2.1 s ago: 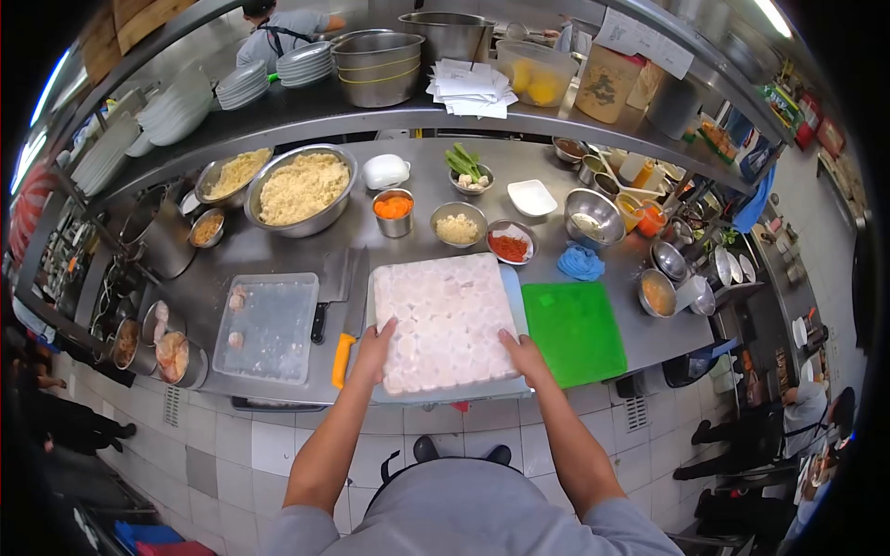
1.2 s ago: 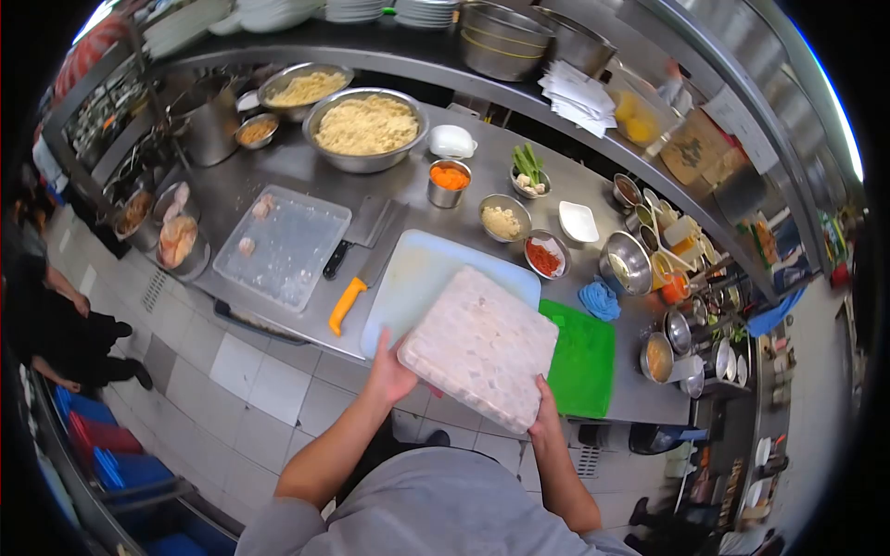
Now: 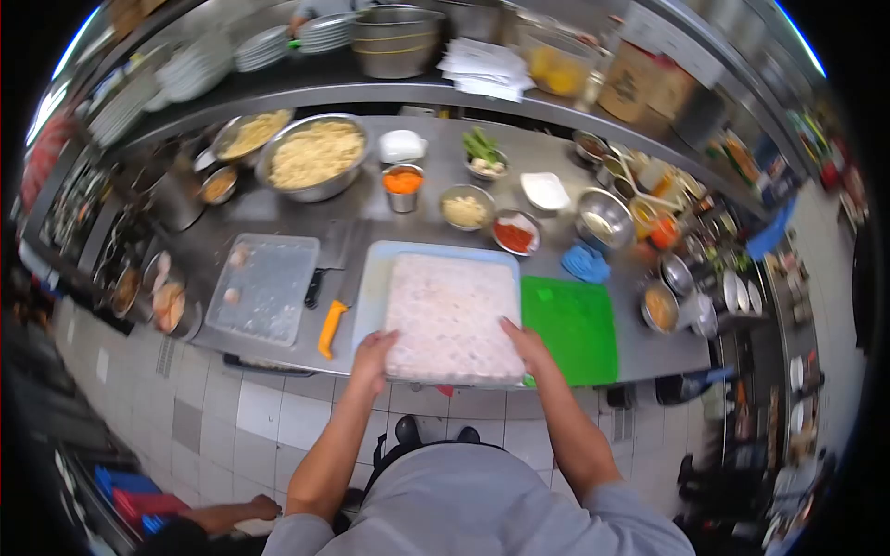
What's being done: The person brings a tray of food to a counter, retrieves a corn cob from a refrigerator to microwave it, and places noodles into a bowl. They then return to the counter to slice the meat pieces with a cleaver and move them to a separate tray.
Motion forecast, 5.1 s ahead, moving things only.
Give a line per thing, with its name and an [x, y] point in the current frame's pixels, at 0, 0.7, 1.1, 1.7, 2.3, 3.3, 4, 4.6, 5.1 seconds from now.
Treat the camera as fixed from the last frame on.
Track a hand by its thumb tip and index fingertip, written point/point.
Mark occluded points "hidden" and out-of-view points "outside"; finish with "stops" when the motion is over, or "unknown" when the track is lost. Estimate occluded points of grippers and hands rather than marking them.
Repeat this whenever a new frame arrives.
clear plastic tray: [453, 318] [462, 316] [470, 323] [455, 308] [454, 305] [451, 308] [490, 274] [575, 323] [574, 319]
block of frozen meat pieces: [453, 320] [463, 318] [474, 325] [460, 311] [457, 306] [454, 309] [440, 315] stops
left hand: [397, 333]/[396, 330] [424, 353]/[429, 349] [381, 292]/[410, 305] [406, 304]/[414, 305] [407, 303]/[403, 284] [397, 283]/[393, 277] [481, 248]/[476, 220] [559, 370]/[572, 364] [568, 373]/[574, 366]
right hand: [504, 316]/[504, 327] [499, 361]/[481, 355] [524, 355]/[512, 350] [525, 324]/[510, 327] [514, 307]/[512, 313] [520, 312]/[511, 317] [541, 314]/[546, 304] [612, 381]/[613, 379] [614, 369]/[628, 365]

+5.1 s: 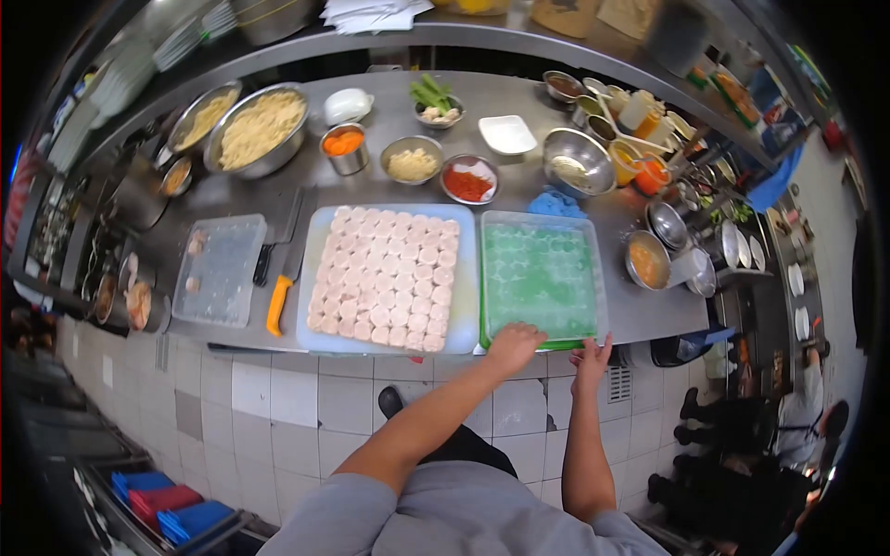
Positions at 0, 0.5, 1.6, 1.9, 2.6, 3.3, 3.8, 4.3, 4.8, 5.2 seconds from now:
black-handled cleaver: [277, 228] [277, 228] [272, 221] [262, 229] [434, 304] [423, 302] [392, 294] [348, 299] [337, 312] [390, 288]
left hand: [530, 341]/[539, 333] [440, 462]/[441, 446] [293, 475]/[291, 471] [299, 401]/[290, 381] [355, 341]/[337, 295] [365, 339]/[343, 298] [353, 342]/[332, 301] [331, 348]/[304, 310] [320, 353]/[301, 318] [299, 296]/[289, 269]
right hand: [589, 336]/[607, 330] [508, 441]/[511, 431] [257, 252]/[267, 235] [258, 273]/[271, 241] [425, 368]/[431, 331] [419, 353]/[435, 320] [382, 359]/[391, 320] [339, 372]/[343, 335] [334, 375]/[336, 337] [367, 367]/[377, 328]

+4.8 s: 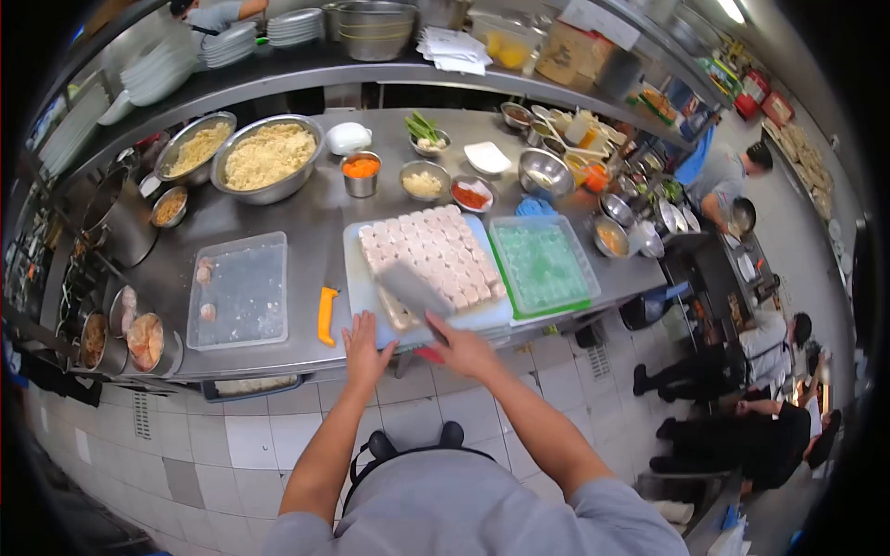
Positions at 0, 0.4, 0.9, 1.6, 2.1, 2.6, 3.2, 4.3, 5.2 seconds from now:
black-handled cleaver: [416, 295] [457, 268] [482, 275] [476, 278] [564, 292] [610, 308] [590, 311] [460, 238] [473, 227]
pink meat piece: hidden hidden hidden hidden hidden [494, 295] [553, 238] stops
short row of stuck meat pieces: hidden hidden hidden hidden [489, 262] [489, 262] [496, 265] [448, 278] [455, 276]
left hand: [395, 341]/[371, 312] [372, 289]/[358, 266] [385, 247]/[377, 233] [397, 276]/[386, 257] [499, 296]/[506, 282] [516, 290]/[519, 284] [491, 263]/[498, 255] [442, 282]/[436, 270] [439, 281]/[436, 268]
right hand: [432, 343]/[432, 307] [456, 331]/[461, 295] [481, 331]/[489, 297] [482, 322]/[486, 288] [553, 343]/[567, 312] [599, 347]/[612, 321] [590, 346]/[589, 329] [474, 277]/[477, 259] [482, 266]/[483, 249]

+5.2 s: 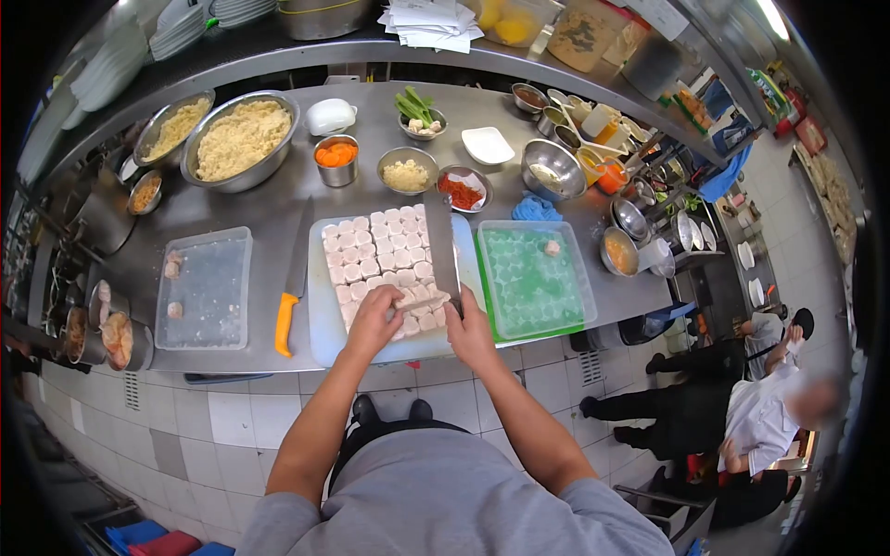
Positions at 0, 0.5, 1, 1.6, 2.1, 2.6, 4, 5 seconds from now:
black-handled cleaver: [442, 250] [437, 248] [416, 261] [419, 264] [542, 297] [593, 314] [456, 281] [450, 304]
short row of stuck meat pieces: [421, 300] [419, 298] [411, 303] [403, 298] hidden hidden hidden hidden
pink meat piece: hidden hidden hidden hidden [477, 258] hidden [561, 234] [561, 234]
left hand: [400, 307]/[397, 293] [400, 307]/[398, 294] [399, 307]/[396, 294] [398, 307]/[394, 291] [441, 287]/[440, 262] [490, 261]/[482, 246] [375, 326]/[334, 303] [386, 353]/[349, 319]
right hand: [448, 301]/[453, 277] [443, 303]/[450, 277] [429, 312]/[436, 284] [431, 320]/[437, 295] [532, 337]/[538, 321] [588, 344]/[589, 336] [482, 329]/[480, 308] [471, 359]/[469, 321]

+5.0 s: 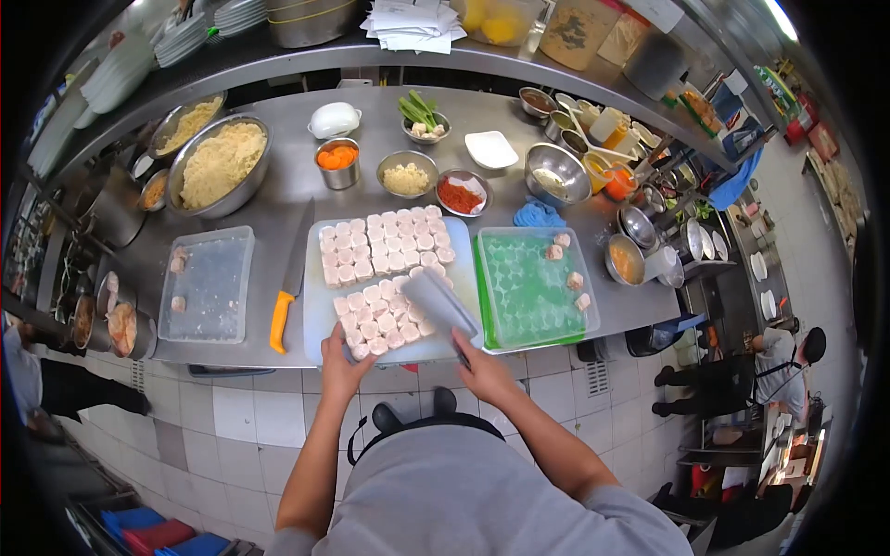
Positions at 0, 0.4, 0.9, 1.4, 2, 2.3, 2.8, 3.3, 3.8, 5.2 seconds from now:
black-handled cleaver: [441, 309] [447, 301] [492, 293] [531, 308] [558, 297] [573, 296] [402, 256] [386, 257] [386, 257] hidden
pair of pink meat pieces: hidden hidden [432, 325] [444, 315] [487, 323] [544, 299] [561, 290] hidden hidden hidden
left hand: [372, 355]/[338, 319] [364, 350]/[337, 313] [404, 347]/[398, 317] [460, 329]/[464, 305] [495, 325]/[486, 309] [509, 289]/[502, 273] [355, 423]/[348, 418] outside [232, 551]/[236, 551] [72, 419]/[76, 420]
right hand: [457, 365]/[455, 326] [470, 361]/[468, 318] [499, 359]/[505, 314] [530, 361]/[541, 326] [557, 348]/[565, 315] [571, 336]/[580, 303] [446, 301]/[432, 272] [303, 338]/[288, 324] [165, 467]/[166, 460] unknown

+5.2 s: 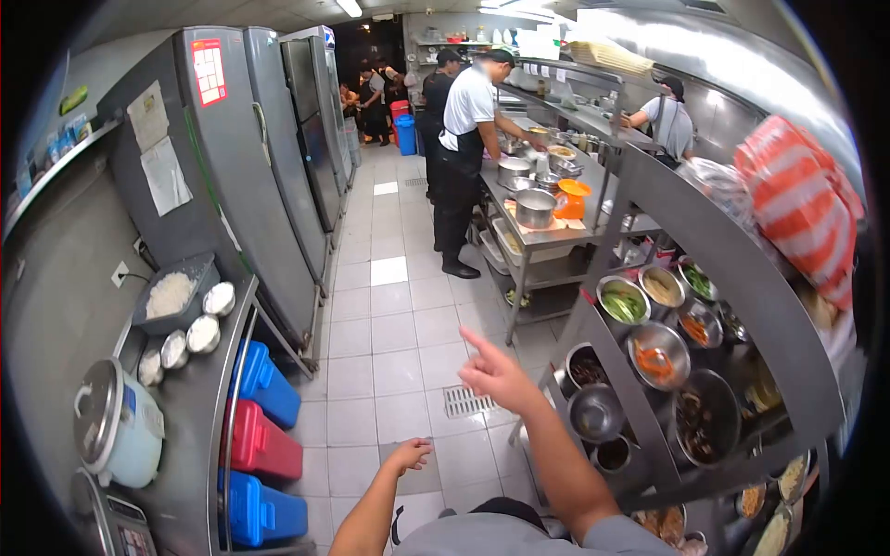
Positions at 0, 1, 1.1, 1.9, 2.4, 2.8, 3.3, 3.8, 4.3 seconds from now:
grey refrigerator door: [286, 160] [286, 160] [286, 160] [286, 160] [286, 160] [286, 160] [311, 160] [309, 187] [305, 195]

